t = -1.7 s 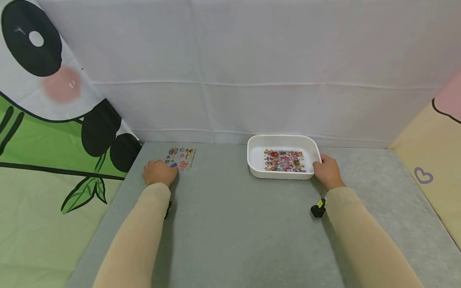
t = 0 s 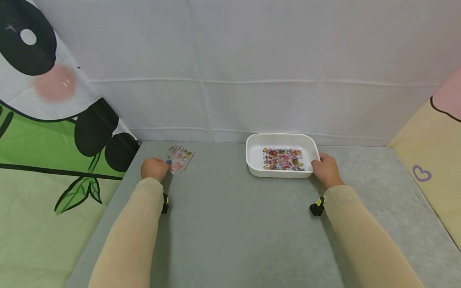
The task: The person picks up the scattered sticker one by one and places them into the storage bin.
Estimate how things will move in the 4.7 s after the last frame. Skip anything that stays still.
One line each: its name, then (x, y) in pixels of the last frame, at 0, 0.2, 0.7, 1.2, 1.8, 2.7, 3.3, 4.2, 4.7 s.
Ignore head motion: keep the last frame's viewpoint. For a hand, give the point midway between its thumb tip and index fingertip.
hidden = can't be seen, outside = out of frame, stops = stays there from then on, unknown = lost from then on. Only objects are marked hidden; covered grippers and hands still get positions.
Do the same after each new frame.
clear sheet of colorful stickers: (178, 158) (177, 158) (181, 154) (183, 154) (192, 152) (215, 153) (228, 152) (262, 147) (269, 150)
left hand: (161, 166) (163, 166) (166, 161) (167, 161) (176, 159) (196, 160) (213, 161) (245, 157) (253, 156)

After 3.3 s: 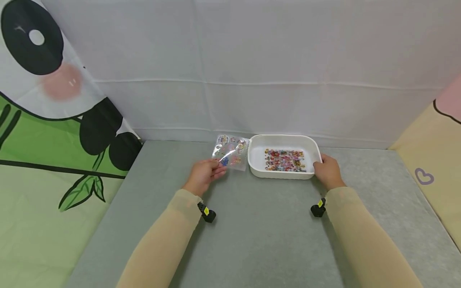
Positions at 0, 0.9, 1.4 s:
clear sheet of colorful stickers: (230, 152) (264, 148) (271, 150)
left hand: (215, 161) (247, 157) (255, 156)

